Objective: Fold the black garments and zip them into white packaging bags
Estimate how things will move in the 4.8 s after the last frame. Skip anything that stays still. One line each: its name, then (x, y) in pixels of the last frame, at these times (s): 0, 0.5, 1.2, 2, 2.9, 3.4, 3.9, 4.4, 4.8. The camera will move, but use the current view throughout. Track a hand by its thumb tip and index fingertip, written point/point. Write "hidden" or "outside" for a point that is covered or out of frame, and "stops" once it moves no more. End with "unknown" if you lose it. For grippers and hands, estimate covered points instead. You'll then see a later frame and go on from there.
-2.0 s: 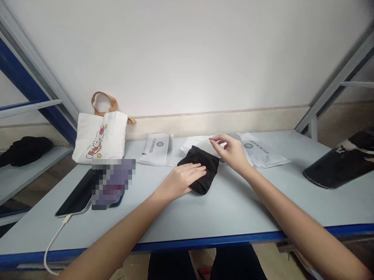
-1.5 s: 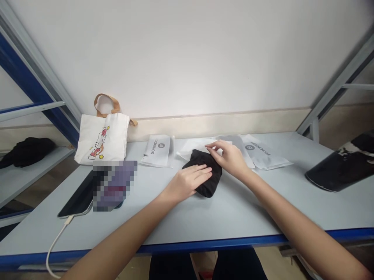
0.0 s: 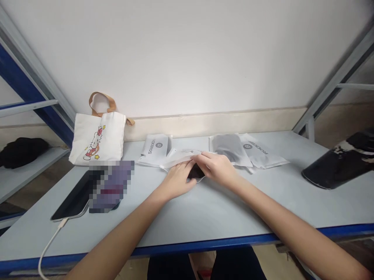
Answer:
black garment: (196, 170) (195, 167) (203, 155) (209, 151) (210, 151) (203, 151) (198, 153) (193, 155) (184, 154)
frosted white zip bag: (185, 159) (182, 161) (195, 153) (194, 153) (194, 154) (196, 152) (196, 150) (194, 154) (179, 157)
left hand: (194, 175)/(199, 164) (198, 173)/(203, 160) (189, 163)/(191, 161) (186, 164)/(187, 165) (185, 164)/(183, 170) (182, 160)/(180, 167) (178, 157)/(177, 165) (171, 155)/(172, 160) (152, 148)/(152, 150)
right hand: (200, 160)/(193, 160) (204, 157)/(193, 157) (204, 150)/(205, 141) (196, 164)/(190, 162) (197, 163)/(192, 163) (202, 156)/(197, 156) (207, 149)/(202, 148) (222, 138)/(219, 137) (208, 153)/(204, 144)

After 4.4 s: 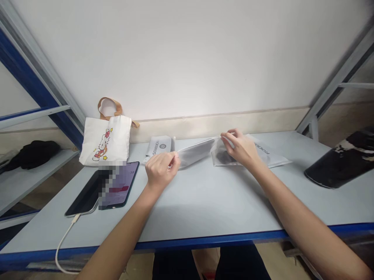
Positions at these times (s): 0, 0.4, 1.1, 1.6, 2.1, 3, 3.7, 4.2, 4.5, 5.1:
black garment: (196, 156) (187, 155) hidden hidden hidden hidden hidden hidden hidden hidden
frosted white zip bag: (196, 154) (182, 156) (214, 140) (210, 148) stops
frosted white zip bag: (160, 148) (160, 148) (160, 148) (160, 148) (160, 148) (174, 160) (171, 160) (186, 155) (192, 150) (197, 151)
black garment: hidden hidden hidden hidden hidden (175, 161) (184, 158) (191, 156) (196, 150) (195, 152)
left hand: (174, 156)/(176, 160) (157, 149)/(157, 151) (170, 153)/(170, 145) (172, 168)/(177, 161) (173, 167)/(176, 162) (141, 151)/(148, 153) (193, 161)/(194, 158) (185, 153)/(185, 154) (163, 145)/(163, 146) (183, 160)/(191, 157)
right hand: (223, 140)/(220, 138) (210, 154)/(206, 146) (213, 155)/(208, 152) (207, 160)/(203, 156) (204, 162)/(201, 158) (201, 157)/(197, 156) (201, 161)/(197, 162) (210, 152)/(204, 150) (223, 139)/(220, 140) (216, 147)/(210, 145)

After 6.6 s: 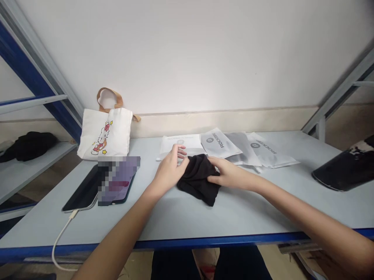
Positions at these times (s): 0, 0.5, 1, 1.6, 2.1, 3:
black garment: (199, 178) (232, 177) (241, 191) (211, 179) (214, 185) (225, 200)
left hand: (187, 157)/(186, 149) (200, 171)/(197, 158) (198, 173)/(207, 158) (184, 155)/(185, 151) (195, 175)/(201, 162) (213, 187)/(217, 172)
right hand: (209, 178)/(200, 170) (273, 141)/(253, 160) (264, 155)/(256, 162) (246, 151)/(247, 151) (231, 181)/(228, 194) (225, 170)/(219, 164)

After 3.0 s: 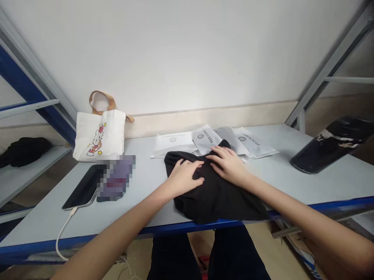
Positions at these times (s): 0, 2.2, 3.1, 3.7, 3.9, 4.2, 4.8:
black garment: (213, 188) (191, 191) (214, 195) (212, 192) (211, 193) (205, 188) (204, 192)
left hand: (202, 178)/(206, 164) (168, 196)/(165, 172) (191, 188)/(207, 176) (178, 159)/(171, 146) (175, 155)/(172, 148) (166, 158)/(167, 144) (155, 173)/(167, 162)
right hand: (213, 162)/(208, 157) (207, 224)/(197, 204) (210, 169)/(205, 157) (221, 154)/(222, 139) (221, 154)/(220, 147) (227, 155)/(224, 149) (238, 167)/(227, 164)

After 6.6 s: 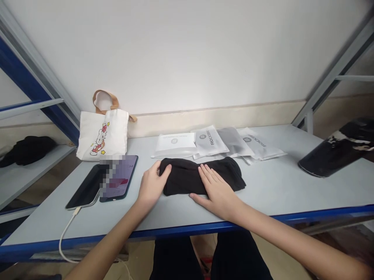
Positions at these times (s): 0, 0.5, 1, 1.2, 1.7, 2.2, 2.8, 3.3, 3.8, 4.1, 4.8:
frosted white zip bag: (175, 145) (175, 145) (175, 145) (175, 145) (175, 145) (175, 144) (179, 146) (182, 141) (177, 152) (175, 153) (171, 155)
black garment: (202, 177) (216, 168) (217, 175) (214, 182) (196, 216) (188, 161) (196, 175) (178, 160) (183, 165) (177, 164) (178, 166)
left hand: (170, 164)/(166, 172) (253, 179)/(249, 156) (238, 187)/(242, 160) (210, 201)/(236, 188) (195, 232)/(214, 214) (186, 167)/(197, 161) (199, 182)/(208, 177) (170, 163)/(185, 153) (174, 167)/(186, 160) (173, 164)/(179, 157) (185, 170)/(186, 169)
right hand: (190, 196)/(196, 168) (192, 195)/(195, 171) (201, 210)/(191, 188) (226, 259)/(209, 244) (187, 153)/(183, 146) (198, 148)/(195, 149) (200, 140)/(196, 141) (197, 145)/(192, 146) (191, 158)/(187, 159) (186, 163)/(181, 165) (186, 163)/(182, 165)

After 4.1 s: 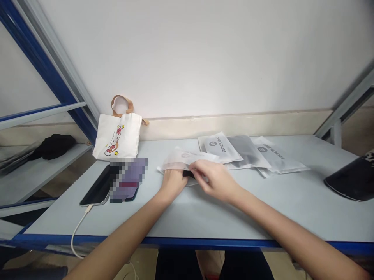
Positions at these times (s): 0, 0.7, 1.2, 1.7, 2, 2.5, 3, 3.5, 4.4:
frosted white zip bag: (187, 161) (183, 162) (180, 162) (179, 162) (185, 156) (203, 151) (197, 154) (197, 154) (179, 167)
black garment: (187, 171) (187, 173) (181, 169) (174, 164) (180, 159) (204, 150) (204, 149) (204, 149) (184, 164)
left hand: (183, 170)/(189, 164) (194, 178)/(196, 177) (186, 170)/(189, 165) (184, 170)/(188, 160) (179, 162)/(177, 148) (179, 162)/(181, 161) (188, 170)/(190, 170) (188, 171)/(190, 172) (155, 160)/(151, 159)
right hand: (197, 171)/(192, 173) (197, 172)/(193, 173) (191, 176)/(189, 170) (193, 176)/(192, 177) (204, 160)/(201, 161) (227, 138)/(227, 139) (197, 171)/(188, 168) (197, 170)/(192, 168) (200, 164)/(199, 149)

